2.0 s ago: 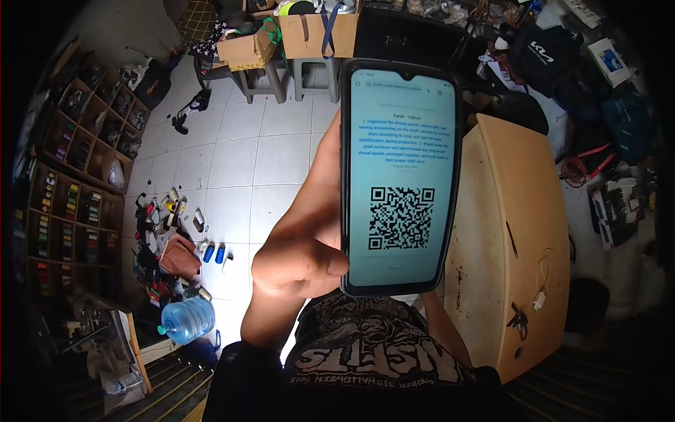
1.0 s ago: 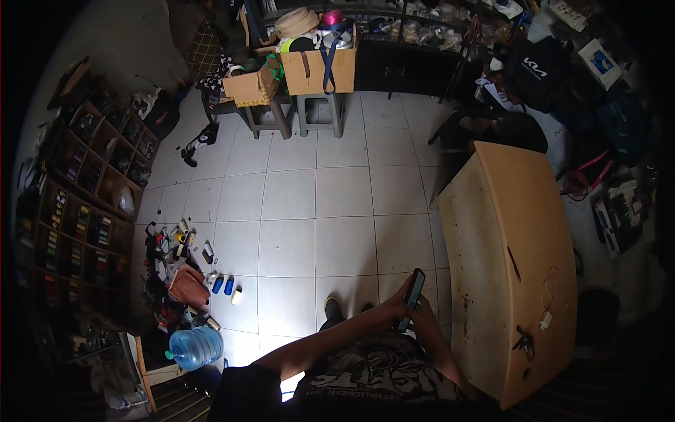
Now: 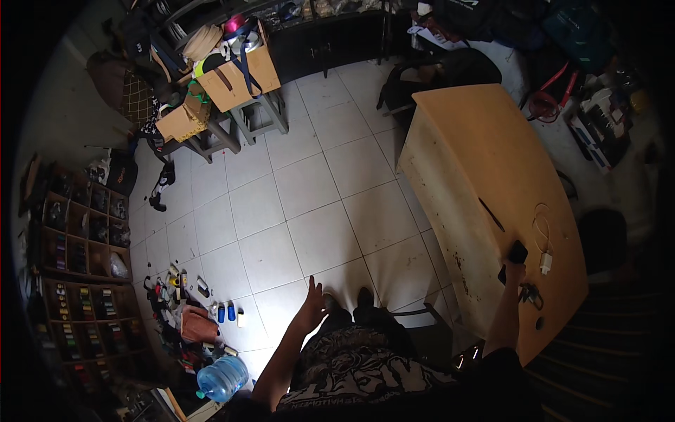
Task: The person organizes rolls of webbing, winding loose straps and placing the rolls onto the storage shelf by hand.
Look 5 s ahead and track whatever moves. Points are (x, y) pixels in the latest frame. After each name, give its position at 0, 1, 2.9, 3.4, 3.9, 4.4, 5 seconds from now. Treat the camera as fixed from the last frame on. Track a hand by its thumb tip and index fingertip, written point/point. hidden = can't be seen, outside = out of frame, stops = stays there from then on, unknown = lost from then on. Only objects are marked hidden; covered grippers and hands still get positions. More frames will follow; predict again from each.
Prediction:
large beige webbing roll: (201, 39) (201, 39) (201, 39) (200, 44) (193, 37) (209, 12) outside
left hand: (325, 301)/(313, 277) (300, 280)/(279, 269) (221, 43)/(221, 42) (183, 61)/(187, 66) (183, 46)/(180, 52) (197, 21)/(198, 22) outside/(233, 1)
right hand: (503, 260)/(518, 266) (515, 217)/(532, 219) (267, 13)/(268, 11) (208, 26)/(213, 25) (205, 28)/(209, 23) (224, 1)/(221, 4) outside

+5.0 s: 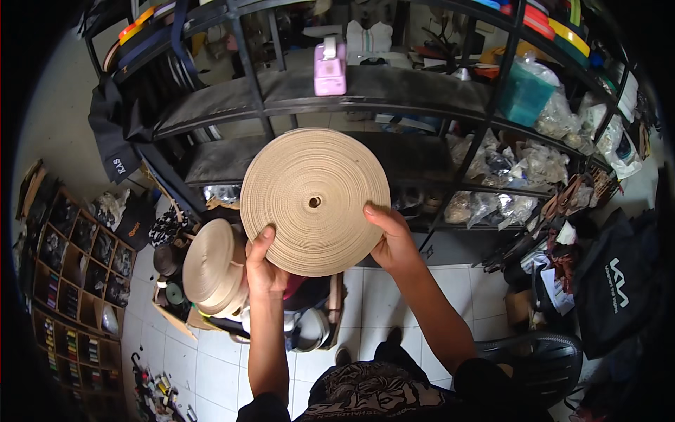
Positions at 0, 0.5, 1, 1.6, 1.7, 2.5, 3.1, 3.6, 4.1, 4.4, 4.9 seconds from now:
large beige webbing roll: (314, 202) (442, 117) (446, 79) (442, 83) stops
large beige webbing roll: (211, 262) (211, 262) (211, 262) (211, 262) (211, 262) (211, 262) (210, 264) (212, 266) (195, 235) (223, 205) (314, 172)
left hand: (266, 230)/(271, 209) (401, 149)/(373, 118) (430, 106)/(434, 79) (423, 94)/(426, 78) (421, 94)/(425, 78) (402, 141)/(405, 117) (183, 296)/(177, 299) (187, 290)/(185, 291) (162, 271)/(159, 266) (186, 239)/(193, 232) (269, 197)/(270, 188)
right hand: (368, 209)/(355, 196) (485, 134)/(474, 126) (473, 82)/(470, 82) (475, 90)/(468, 93) (476, 91)/(469, 95) (412, 146)/(398, 152) (230, 231)/(240, 233) (221, 246)/(232, 238) (223, 212)/(221, 204) (263, 180)/(258, 162) (364, 162)/(355, 162)

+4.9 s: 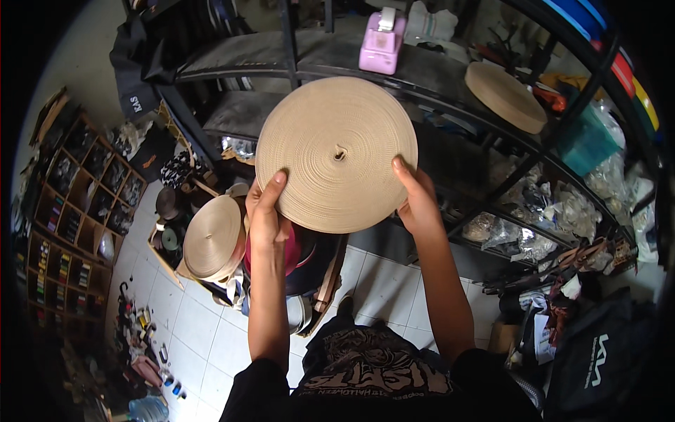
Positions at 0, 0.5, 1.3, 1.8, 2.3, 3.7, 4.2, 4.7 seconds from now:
large beige webbing roll: (337, 155) (402, 160) (486, 134) (517, 90) (517, 73) (514, 86) stops
left hand: (279, 174)/(284, 161) (341, 174)/(342, 161) (429, 145)/(425, 133) (469, 83)/(461, 75) (462, 41)/(463, 49) (470, 45)/(471, 59) (475, 51)/(472, 65) (479, 54)/(470, 70)
right hand: (398, 160)/(388, 154) (465, 185)/(448, 172) (520, 172)/(537, 164) (538, 134)/(555, 130) (547, 104)/(560, 105) (543, 95)/(556, 114) (549, 99)/(561, 110) (544, 102)/(549, 120)

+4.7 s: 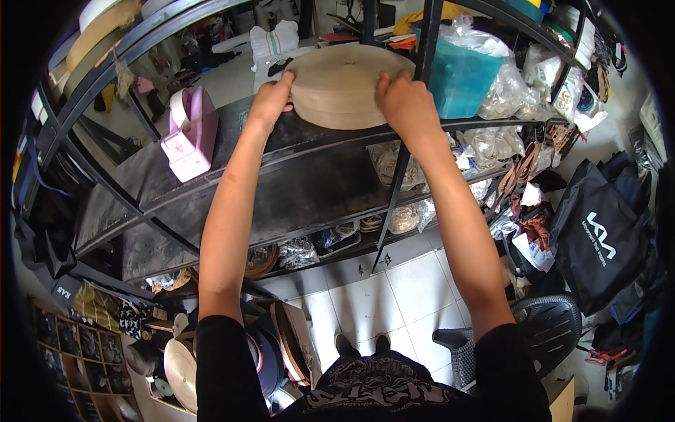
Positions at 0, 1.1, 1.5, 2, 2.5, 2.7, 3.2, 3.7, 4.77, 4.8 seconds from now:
pink webbing roll: (224, 369) (224, 369) (227, 364) (232, 365) (239, 366) (239, 361) (249, 349) (270, 337) (296, 296) (293, 296)
left hand: (289, 69)/(294, 89) (197, 372)/(197, 365) (222, 386)/(209, 387) (227, 382)/(224, 373) (231, 381)/(219, 376) (230, 376)/(213, 369) (241, 354)/(227, 340) (261, 340)/(246, 321) (284, 294)/(272, 263) (280, 292)/(267, 260)
right hand: (382, 73)/(401, 86) (241, 327)/(239, 313) (222, 353)/(219, 324) (225, 354)/(230, 338) (238, 352)/(237, 334) (242, 346)/(240, 327) (255, 331)/(253, 308) (276, 294)/(266, 277) (328, 261)/(291, 230) (334, 258)/(289, 227)

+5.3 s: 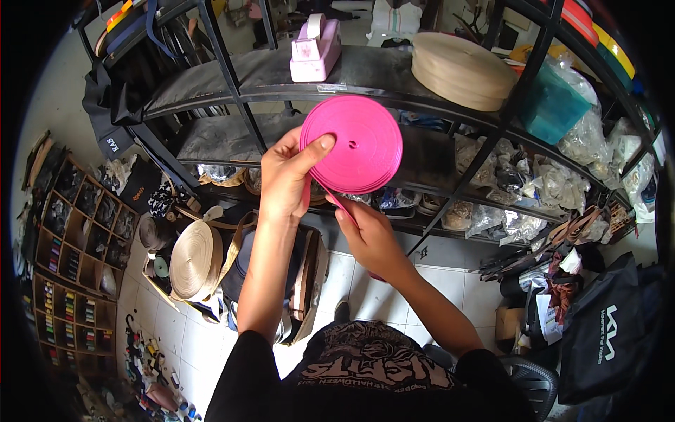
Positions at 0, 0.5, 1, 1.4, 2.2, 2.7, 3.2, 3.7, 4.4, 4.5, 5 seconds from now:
pink webbing roll: (351, 145) (352, 154) (355, 172) (378, 208) (396, 236) (407, 188) (412, 191) (413, 184) (440, 173) (456, 164) (529, 155)
left hand: (328, 139)/(328, 127) (328, 150)/(327, 138) (331, 164)/(332, 151) (360, 170)/(367, 188) (412, 230)/(416, 211) (396, 147)/(400, 142) (416, 155)/(416, 154) (413, 157)/(410, 147) (415, 145)/(415, 124) (427, 128)/(425, 111) (471, 94)/(481, 96)
right hand: (338, 217)/(333, 199) (346, 246)/(347, 223) (394, 232)/(397, 192) (395, 254)/(392, 171) (425, 213)/(402, 245) (438, 193)/(439, 162) (437, 176)/(435, 152) (443, 180)/(441, 146) (472, 197)/(471, 157) (473, 188)/(480, 144) (539, 167)/(547, 139)

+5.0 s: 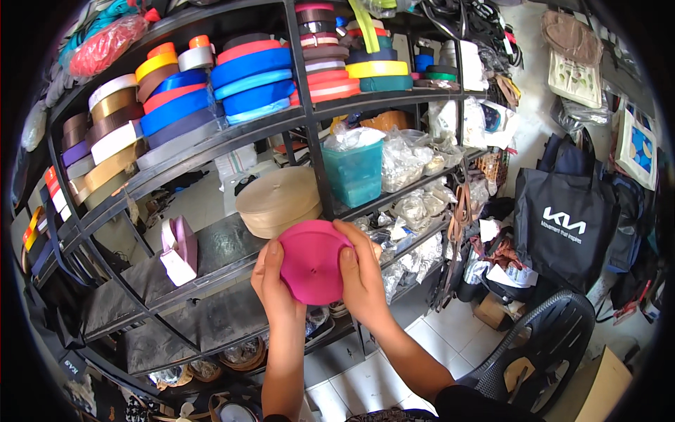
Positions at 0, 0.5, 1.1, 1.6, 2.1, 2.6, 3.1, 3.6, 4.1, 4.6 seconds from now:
pink webbing roll: (314, 264) (410, 201) (491, 126) (463, 58) (440, 55) (436, 57) (435, 58) (456, 68) hidden hidden
left hand: (271, 243)/(284, 233) (355, 190)/(369, 184) (455, 139)/(460, 131) (440, 56)/(425, 49) (423, 57)/(414, 46) (422, 59)/(417, 51) (421, 62)/(413, 53) (468, 108)/(469, 95) (400, 269)/(395, 253) (273, 415)/(270, 408)
right hand: (343, 250)/(339, 224) (409, 224)/(432, 191) (469, 162)/(499, 126) (453, 65)/(466, 57) (431, 56)/(451, 56) (431, 59)/(447, 59) (436, 59)/(451, 57) (469, 121)/(464, 114) (392, 268)/(383, 267) (294, 390)/(286, 389)

